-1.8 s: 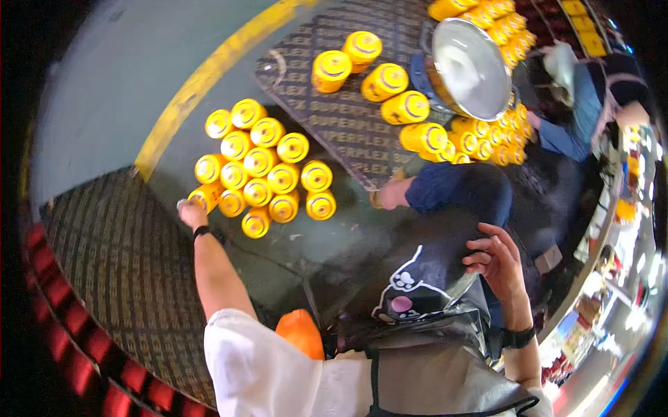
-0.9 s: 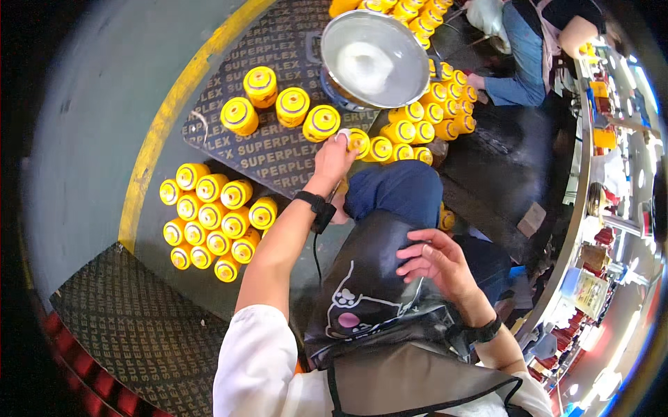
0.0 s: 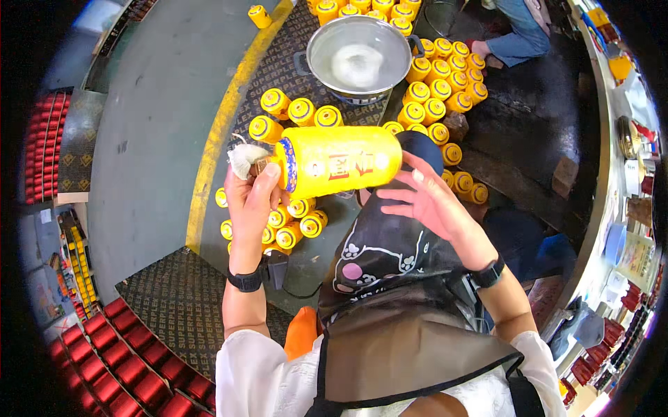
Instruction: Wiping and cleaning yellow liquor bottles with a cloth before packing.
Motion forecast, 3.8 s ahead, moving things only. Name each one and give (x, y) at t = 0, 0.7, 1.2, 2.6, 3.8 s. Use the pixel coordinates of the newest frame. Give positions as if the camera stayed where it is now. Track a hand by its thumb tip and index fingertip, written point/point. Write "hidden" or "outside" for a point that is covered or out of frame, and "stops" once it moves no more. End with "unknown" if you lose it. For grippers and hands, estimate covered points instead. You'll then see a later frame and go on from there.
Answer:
yellow liquor bottle: (336, 161) (384, 195) (387, 194) (373, 197) (377, 199)
small white wiping cloth: (245, 158) (293, 166) (298, 167) (291, 166) (302, 153)
left hand: (272, 163)/(268, 158) (320, 189)/(310, 159) (340, 208)/(321, 155) (317, 189)/(311, 154) (333, 181)/(322, 144)

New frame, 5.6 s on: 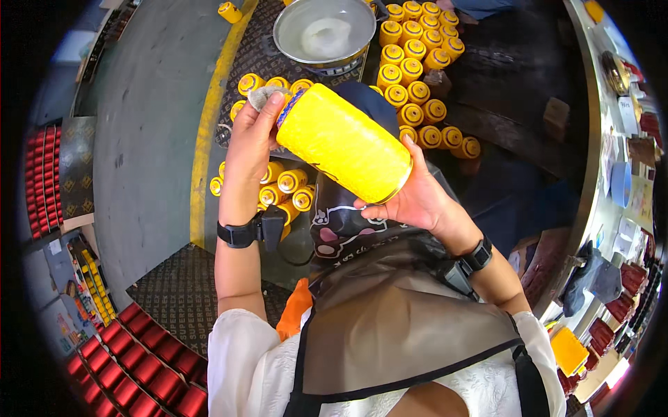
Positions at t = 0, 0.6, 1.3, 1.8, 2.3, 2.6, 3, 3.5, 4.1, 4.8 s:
yellow liquor bottle: (342, 143) (345, 144) (348, 145) (357, 142) (360, 141) (357, 137) (361, 135) (364, 133) (360, 126) (380, 119)
small white wiping cloth: (264, 97) (268, 99) (273, 88) (289, 84) (295, 81) (294, 80) (294, 80) (299, 84) (295, 76) (300, 69)
left hand: (278, 93)/(286, 92) (288, 92)/(292, 98) (304, 82)/(299, 89) (321, 88)/(316, 79) (333, 102)/(323, 76) (331, 109)/(318, 72) (334, 131)/(316, 71) (341, 141)/(322, 71) (340, 126)/(321, 66) (381, 148)/(333, 56)
right hand: (408, 134)/(356, 153) (405, 138)/(361, 149) (404, 139)/(355, 161) (408, 137)/(358, 165) (411, 137)/(361, 164) (411, 137)/(358, 166) (416, 137)/(364, 164) (419, 133)/(365, 163) (415, 127)/(361, 160) (439, 138)/(385, 136)

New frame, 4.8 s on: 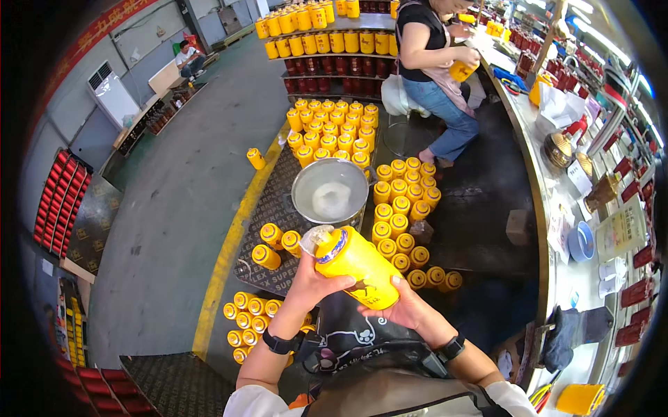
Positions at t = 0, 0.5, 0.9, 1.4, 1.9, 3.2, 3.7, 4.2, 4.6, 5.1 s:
yellow liquor bottle: (357, 267) (374, 263) (372, 269) (368, 273) (372, 277) (396, 288) (393, 293) (365, 286) (354, 289) (383, 284)
small white wiping cloth: (314, 239) (341, 246) (337, 251) (331, 252) (333, 255) (367, 265) (373, 265) (337, 249) (341, 252) (345, 257)
left hand: (354, 281)/(331, 231) (381, 298)/(359, 236) (371, 294)/(353, 236) (361, 294)/(349, 241) (357, 294)/(351, 246) (390, 306)/(385, 254) (392, 323)/(389, 259) (364, 273)/(352, 245) (339, 270)/(351, 252) (365, 271)/(360, 250)
right hand: (395, 275)/(364, 278) (409, 255)/(377, 252) (407, 258)/(378, 256) (405, 264)/(384, 253) (406, 267)/(394, 247) (395, 267)/(376, 267) (380, 287)/(361, 304) (393, 274)/(367, 274) (370, 308)/(362, 282) (394, 279)/(384, 262)

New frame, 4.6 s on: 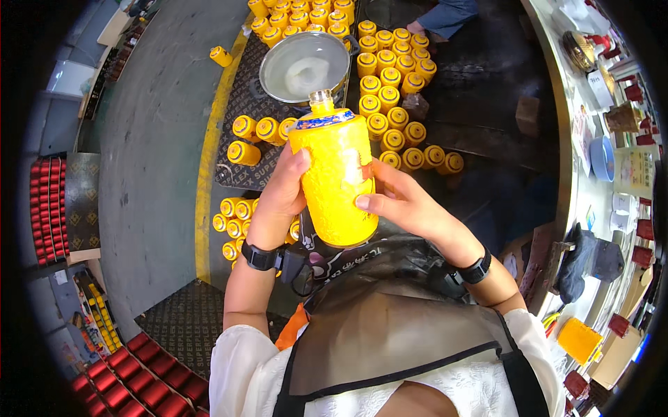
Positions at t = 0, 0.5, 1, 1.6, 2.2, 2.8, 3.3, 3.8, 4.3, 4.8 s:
yellow liquor bottle: (334, 176) (374, 167) (382, 166) (386, 173) (386, 179) (389, 174) (399, 169) (399, 169) (402, 167) (414, 150)
small white wiping cloth: (310, 126) (318, 132) (327, 132) (327, 131) (326, 134) (331, 132) (339, 134) (340, 135) (334, 146) (379, 189)
left hand: (306, 152)/(327, 125) (347, 150)/(339, 122) (373, 179)/(346, 117) (377, 174)/(347, 116) (371, 166)/(352, 122) (376, 177)/(353, 119) (378, 197)/(356, 119) (376, 191)/(358, 118) (349, 178)/(354, 140) (389, 216)/(395, 173)
right hand: (359, 203)/(346, 165) (390, 158)/(374, 135) (406, 147)/(377, 141) (420, 151)/(374, 149) (420, 153)/(373, 154) (423, 144)/(369, 153) unknown

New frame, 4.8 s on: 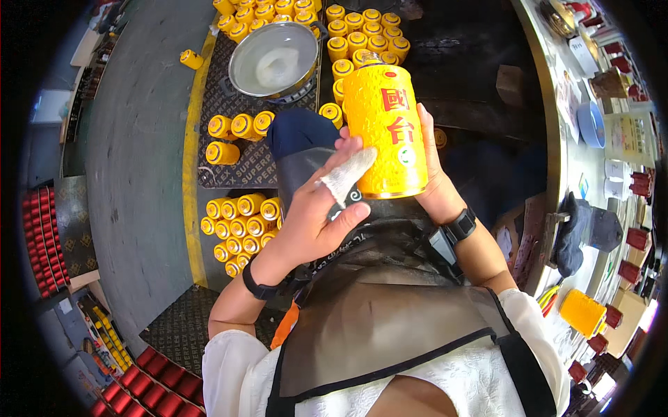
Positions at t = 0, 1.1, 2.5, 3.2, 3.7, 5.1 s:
yellow liquor bottle: (385, 129) (378, 133) (373, 140) (373, 141) (369, 142) (378, 148)
small white wiping cloth: (348, 174) (327, 148) (322, 145) (322, 147) (317, 147) (326, 156)
left hand: (362, 201)/(363, 155) (370, 185)/(350, 133) (366, 169)/(352, 133) (370, 175)/(352, 134) (366, 172)/(345, 135) (366, 185)/(348, 145)
right hand: (426, 100)/(360, 107) (399, 118)/(378, 107) (388, 135)/(382, 105) (392, 128)/(375, 114) (386, 126)/(373, 110) (400, 124)/(379, 120)

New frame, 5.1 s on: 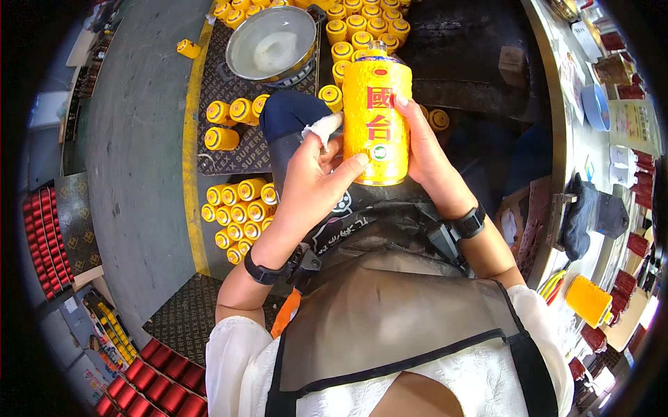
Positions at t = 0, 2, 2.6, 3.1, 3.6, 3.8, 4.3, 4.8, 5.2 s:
yellow liquor bottle: (377, 120) (373, 126) (377, 127) (378, 130) (377, 133) (377, 131) (385, 107) (382, 123) (409, 114)
small white wiping cloth: (322, 128) (312, 115) (313, 113) (314, 114) (314, 117) (314, 119) (319, 123) (316, 117) (334, 122)
left hand: (364, 157)/(345, 118) (361, 143)/(343, 96) (372, 149)/(347, 90) (376, 150)/(353, 93) (374, 155)/(351, 97) (375, 156)/(352, 97) (362, 162)/(344, 105) (338, 126)/(346, 103) (346, 138)/(371, 111)
right hand: (398, 94)/(377, 92) (375, 144)/(389, 82) (374, 148)/(390, 81) (375, 149)/(388, 83) (375, 152)/(388, 85) (374, 155)/(389, 85) (372, 154)/(422, 74) (374, 168)/(424, 81) (452, 135)/(423, 72)

